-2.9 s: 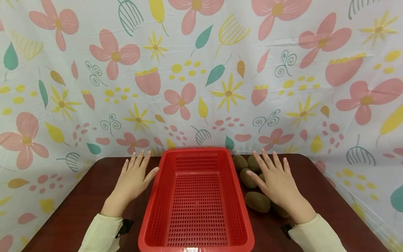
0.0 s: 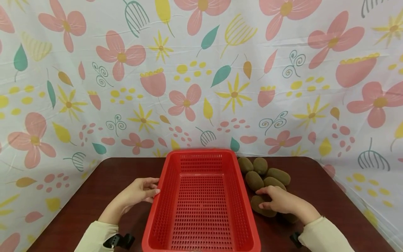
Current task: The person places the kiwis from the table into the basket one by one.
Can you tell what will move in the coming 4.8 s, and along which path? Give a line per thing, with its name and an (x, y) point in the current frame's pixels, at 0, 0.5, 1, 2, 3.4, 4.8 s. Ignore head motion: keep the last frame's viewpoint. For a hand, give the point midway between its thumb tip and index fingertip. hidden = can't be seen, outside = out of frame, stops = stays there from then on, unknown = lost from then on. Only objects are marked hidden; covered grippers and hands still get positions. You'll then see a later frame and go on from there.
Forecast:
brown kiwi: (262, 206) (262, 207) (262, 206) (265, 193) (243, 163) (189, 159)
right hand: (264, 201) (265, 206) (265, 205) (269, 192) (247, 161) (195, 156)

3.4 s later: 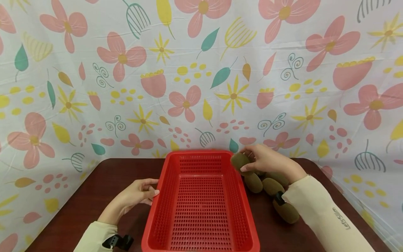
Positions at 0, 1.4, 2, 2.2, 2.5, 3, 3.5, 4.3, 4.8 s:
brown kiwi: (242, 164) (189, 160) (183, 173) (182, 178) stops
right hand: (246, 162) (194, 157) (188, 173) (187, 177) (187, 180) (188, 180) (190, 180) (192, 175) (197, 163)

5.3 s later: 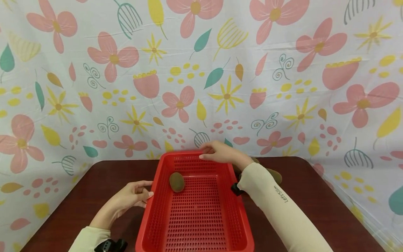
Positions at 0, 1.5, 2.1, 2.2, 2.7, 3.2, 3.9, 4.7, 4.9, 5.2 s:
brown kiwi: (248, 181) (248, 181) (247, 183) (247, 183) (247, 183) (247, 182) (246, 176) (248, 169) (248, 166) (249, 161)
right hand: (206, 154) (251, 174) (248, 178) (248, 178) (247, 180) (246, 178) (250, 174) (254, 164) (253, 162) (254, 156)

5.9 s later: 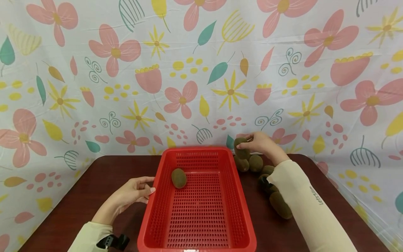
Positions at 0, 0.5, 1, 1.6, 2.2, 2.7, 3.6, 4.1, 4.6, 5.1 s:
brown kiwi: (242, 148) (227, 145) (209, 149) (198, 158) (195, 169) (195, 174) stops
right hand: (247, 145) (233, 141) (215, 145) (203, 155) (199, 169) (199, 172) (200, 171) (203, 170) (203, 167) (203, 155)

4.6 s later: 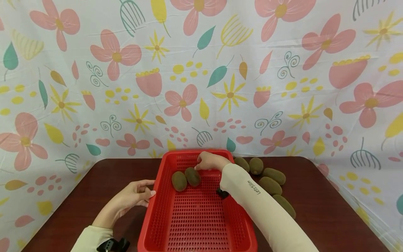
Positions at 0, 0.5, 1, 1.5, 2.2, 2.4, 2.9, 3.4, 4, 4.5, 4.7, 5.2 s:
right hand: (204, 169) (203, 157) (211, 148) (235, 145) (268, 154) (273, 157) (277, 167) (277, 171) (280, 173) (281, 173) (282, 172) (281, 169)

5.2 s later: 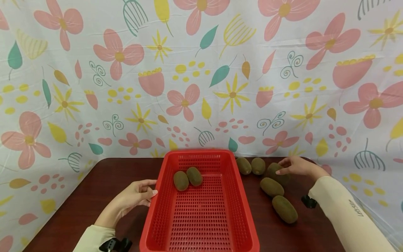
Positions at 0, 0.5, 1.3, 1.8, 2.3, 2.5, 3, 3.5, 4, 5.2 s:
brown kiwi: (277, 173) (275, 169) (268, 162) (257, 154) (242, 148) (235, 147) (218, 149) (211, 156) (209, 164) (213, 176)
right hand: (284, 170) (280, 163) (274, 156) (263, 149) (248, 143) (241, 142) (224, 145) (216, 155) (215, 164) (216, 170)

